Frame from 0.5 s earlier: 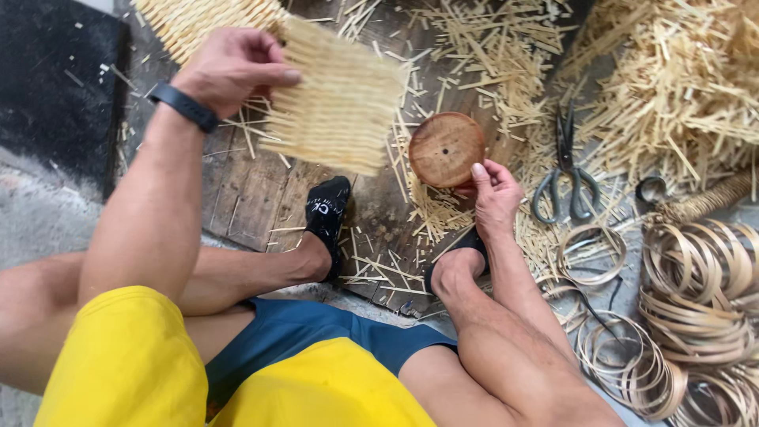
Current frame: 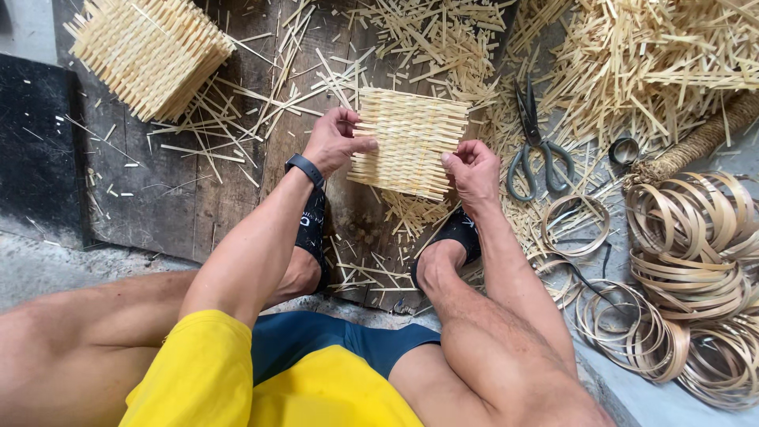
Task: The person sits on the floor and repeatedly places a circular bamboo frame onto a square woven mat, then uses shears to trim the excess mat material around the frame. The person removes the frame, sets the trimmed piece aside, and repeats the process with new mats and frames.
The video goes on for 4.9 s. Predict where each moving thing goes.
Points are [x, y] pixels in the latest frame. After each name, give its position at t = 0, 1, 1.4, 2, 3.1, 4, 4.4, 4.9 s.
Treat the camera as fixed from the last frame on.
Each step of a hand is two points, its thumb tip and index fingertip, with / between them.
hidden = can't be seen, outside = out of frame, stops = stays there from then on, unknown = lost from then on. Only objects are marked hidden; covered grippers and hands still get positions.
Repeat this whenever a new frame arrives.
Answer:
circular bamboo frame: [575, 225] [575, 237] [587, 243] [629, 278] [595, 393] [466, 274] [463, 187] [443, 163]
left hand: [379, 138]/[362, 116] [358, 143]/[323, 109] [349, 107]/[314, 76] [588, 283]/[600, 258] [536, 222]/[513, 233] [465, 44]/[470, 128] [428, 47]/[418, 77] [427, 62]/[419, 85]
right hand: [442, 154]/[451, 148] [541, 241]/[553, 244] [553, 248]/[549, 241] [605, 286]/[592, 274] [612, 267]/[623, 240] [482, 137]/[499, 125] [579, 96]/[545, 142] [519, 120]/[504, 145]

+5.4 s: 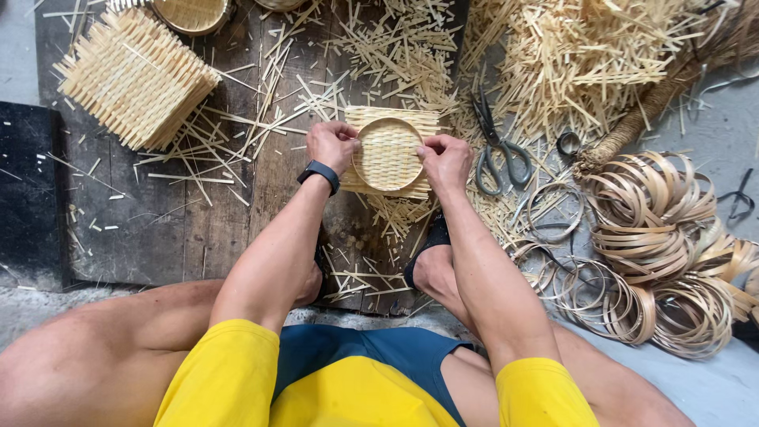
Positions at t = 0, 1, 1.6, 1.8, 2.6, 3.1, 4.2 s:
left hand: [356, 135]/[358, 129] [361, 137]/[352, 144] [356, 141]/[353, 135] [360, 137]/[356, 132] [411, 111]/[414, 107] [412, 119]/[408, 119] [400, 145]/[398, 123]
right hand: [420, 144]/[423, 136] [411, 144]/[421, 140] [414, 148]/[419, 142] [413, 146]/[418, 139] [378, 177]/[375, 199] [376, 182]/[377, 199] [468, 131]/[484, 129]

